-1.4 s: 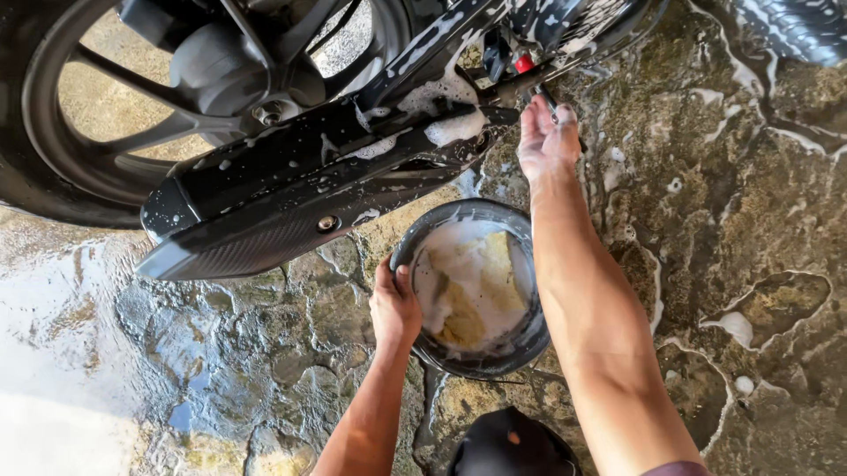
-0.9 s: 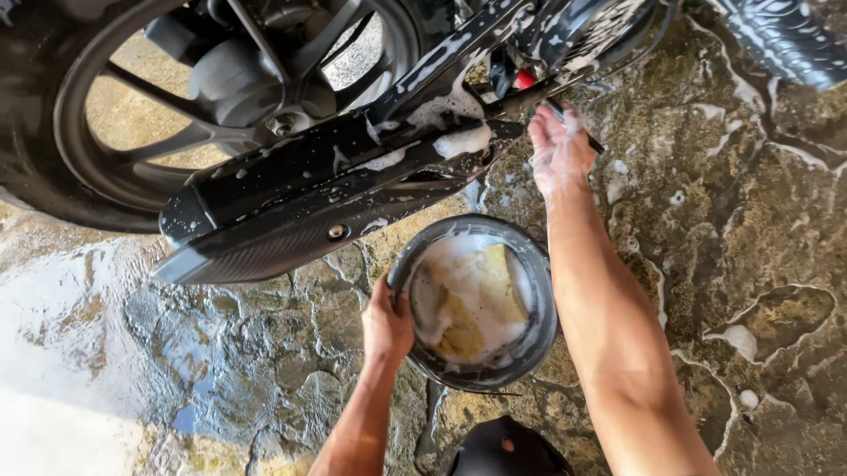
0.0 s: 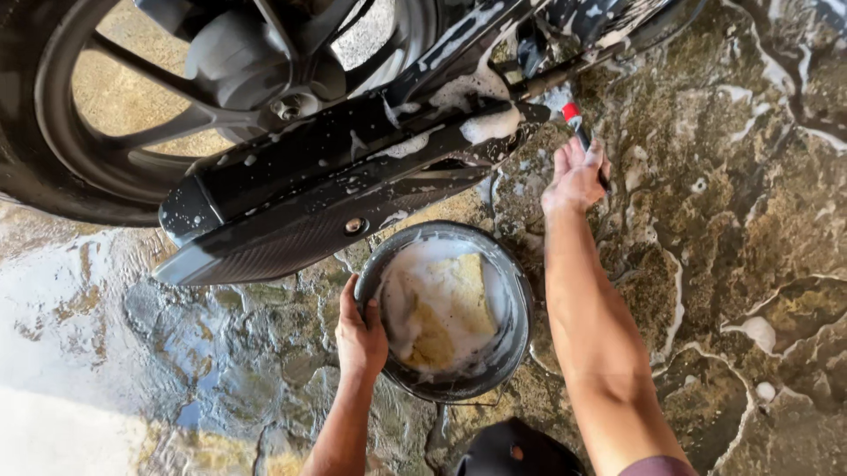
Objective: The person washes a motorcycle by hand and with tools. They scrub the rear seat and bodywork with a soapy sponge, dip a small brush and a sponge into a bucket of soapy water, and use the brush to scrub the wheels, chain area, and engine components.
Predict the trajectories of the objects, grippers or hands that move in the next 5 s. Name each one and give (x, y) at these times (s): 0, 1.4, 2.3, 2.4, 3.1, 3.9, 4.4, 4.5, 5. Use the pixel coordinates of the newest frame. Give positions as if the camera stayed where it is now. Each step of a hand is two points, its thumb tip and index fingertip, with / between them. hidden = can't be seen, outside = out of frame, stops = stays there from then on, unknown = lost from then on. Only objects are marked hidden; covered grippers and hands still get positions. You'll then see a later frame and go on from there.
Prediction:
black detailing brush with red collar: (581, 134) (619, 134) (609, 112) (629, 99) (603, 87) (580, 66) (572, 69) (578, 63) (626, 92)
left hand: (369, 302)/(353, 276) (373, 299)/(358, 275) (386, 299)/(379, 283) (385, 296)/(379, 283) (385, 323)/(377, 313) (390, 336)/(387, 315) (406, 352)/(403, 327) (408, 353)/(403, 326) (401, 344)/(376, 327)
right hand: (599, 144)/(591, 146) (648, 149)/(639, 148) (647, 105)/(635, 107) (651, 92)/(640, 98) (610, 88)/(603, 76) (586, 63)/(579, 61) (597, 48)/(584, 67) (591, 50)/(580, 68) (640, 83)/(628, 81)

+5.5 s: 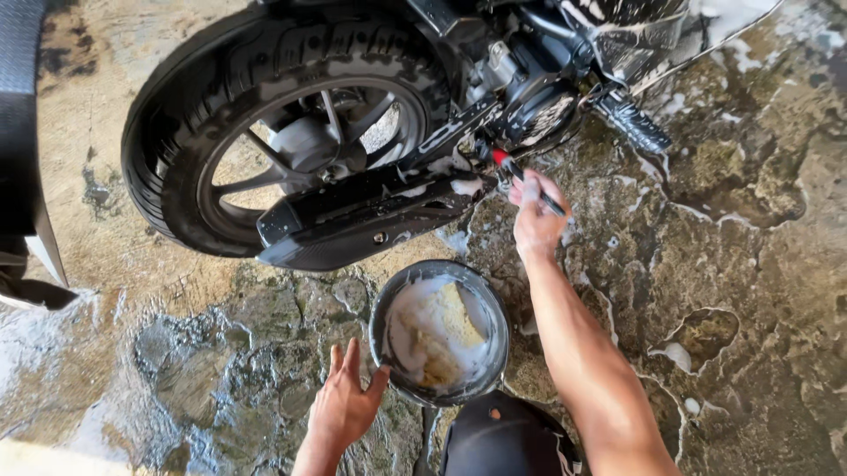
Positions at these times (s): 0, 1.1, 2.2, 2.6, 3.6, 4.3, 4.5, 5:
black detailing brush with red collar: (519, 176) (537, 134) (429, 319) (439, 308) (560, 87) (559, 94) stops
left hand: (388, 363)/(352, 333) (347, 353)/(319, 326) (398, 374)/(379, 344) (400, 373)/(378, 344) (406, 359)/(383, 345) (419, 362)/(380, 343) stops
right hand: (532, 180)/(531, 170) (544, 141)/(539, 130) (427, 322)/(428, 320) (439, 310)/(437, 307) (565, 107)/(576, 90) (557, 121)/(560, 101) (558, 117)/(560, 98) (555, 118)/(543, 104)

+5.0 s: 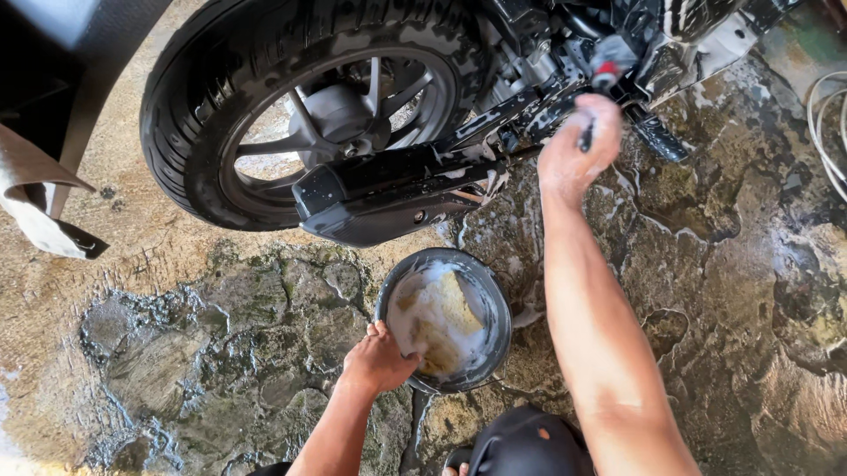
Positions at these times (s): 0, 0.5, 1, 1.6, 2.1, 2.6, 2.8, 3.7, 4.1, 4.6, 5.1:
black detailing brush with red collar: (600, 95) (579, 66) (578, 41) (581, 40) (566, 37) (561, 26) (571, 47) (589, 78) (584, 16) (577, 59) (582, 62)
right hand: (594, 115)/(587, 100) (589, 74)/(585, 56) (585, 52)/(586, 37) (582, 49)/(587, 43) (591, 58)/(582, 42) (580, 55)/(574, 39) (586, 88)/(587, 66) (597, 112)/(602, 97) (582, 49)/(587, 23) (585, 122)/(584, 91) (596, 127)/(600, 101)

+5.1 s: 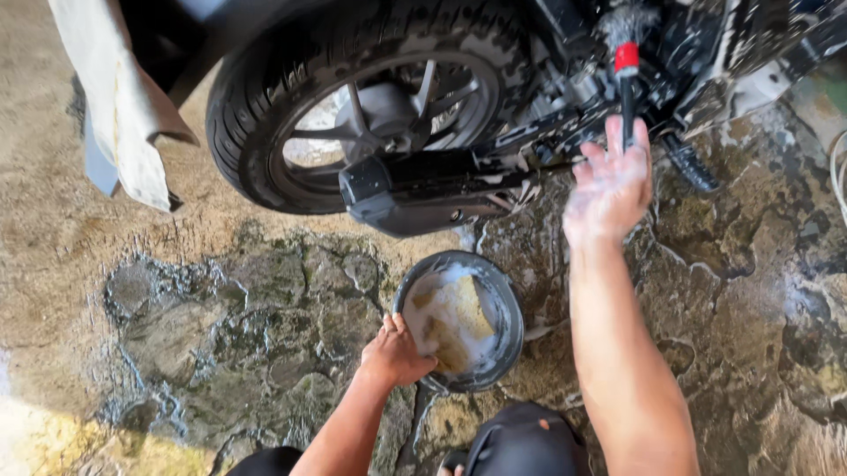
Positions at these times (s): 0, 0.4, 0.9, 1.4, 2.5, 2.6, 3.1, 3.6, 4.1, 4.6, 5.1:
black detailing brush with red collar: (626, 87) (512, 312) (457, 345) (543, 311) (621, 36) (619, 34) (629, 21) (601, 19) (596, 19) (624, 22) (627, 23)
left hand: (438, 361)/(394, 315) (424, 356)/(395, 323) (401, 347)/(394, 321) (417, 331)/(400, 317) (433, 344)/(410, 306) stops
right hand: (634, 150)/(638, 126) (542, 320)/(529, 312) (464, 357)/(457, 347) (583, 348)/(573, 348) (606, 80)/(596, 84) (605, 74)/(598, 83) (615, 59)/(599, 67) (592, 53)/(581, 66) (590, 57)/(566, 62) (599, 61)/(596, 68) (611, 57)/(602, 64)

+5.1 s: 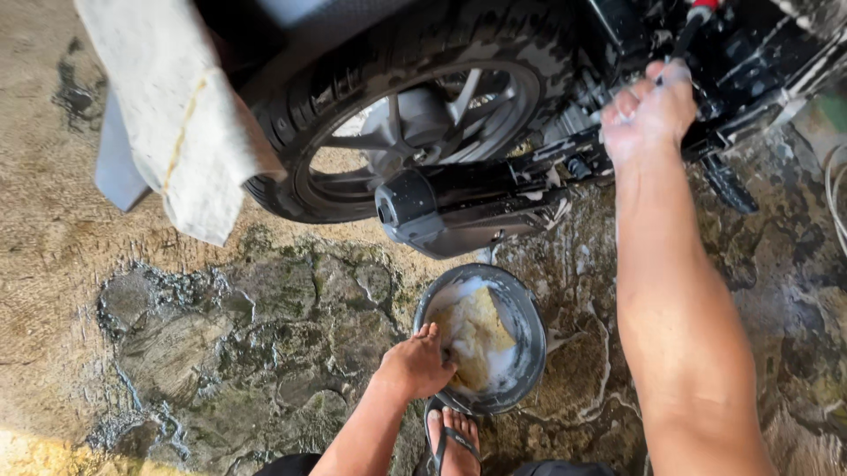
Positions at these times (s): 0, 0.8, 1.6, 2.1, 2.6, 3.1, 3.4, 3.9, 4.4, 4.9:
black detailing brush with red collar: (688, 32) (664, 32) (659, 28) (680, 71) (711, 52) (699, 47) (699, 48) (694, 46) (693, 51) (701, 56)
right hand: (666, 66)/(657, 73) (663, 38)/(647, 53) (666, 69)/(661, 59) (687, 103)/(694, 84) (732, 59)/(706, 57) (711, 56)/(703, 42) (720, 69)/(708, 53) (715, 49)/(702, 38) (713, 43)/(706, 35) (726, 60)/(708, 52)

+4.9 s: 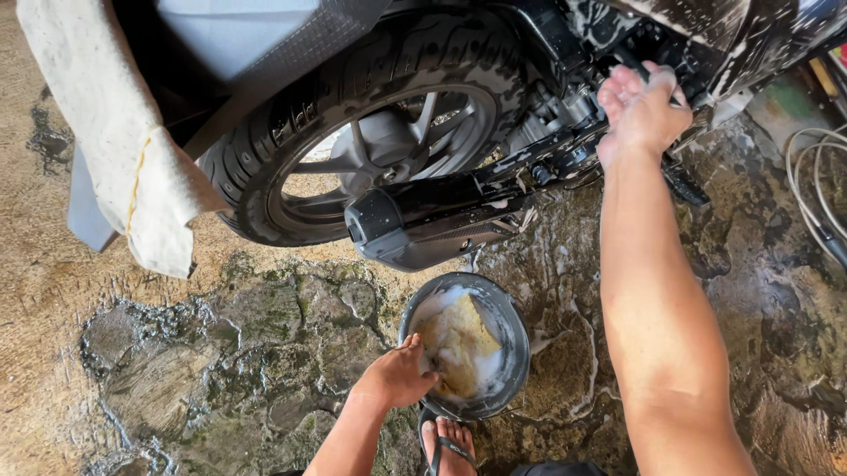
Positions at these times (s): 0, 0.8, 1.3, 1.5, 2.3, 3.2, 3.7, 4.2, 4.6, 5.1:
black detailing brush with red collar: (637, 69) (635, 80) (646, 57) (645, 65) (598, 68) (623, 60) (626, 60) (600, 53) (640, 99) (637, 128)
right hand: (658, 71)/(642, 64) (661, 121)/(651, 115) (661, 94)/(659, 72) (658, 112)/(659, 86) (607, 105)/(581, 83) (611, 91)/(584, 109) (607, 97)/(583, 106) (598, 81)/(572, 89) (610, 143)/(582, 147) (612, 155)/(603, 158)

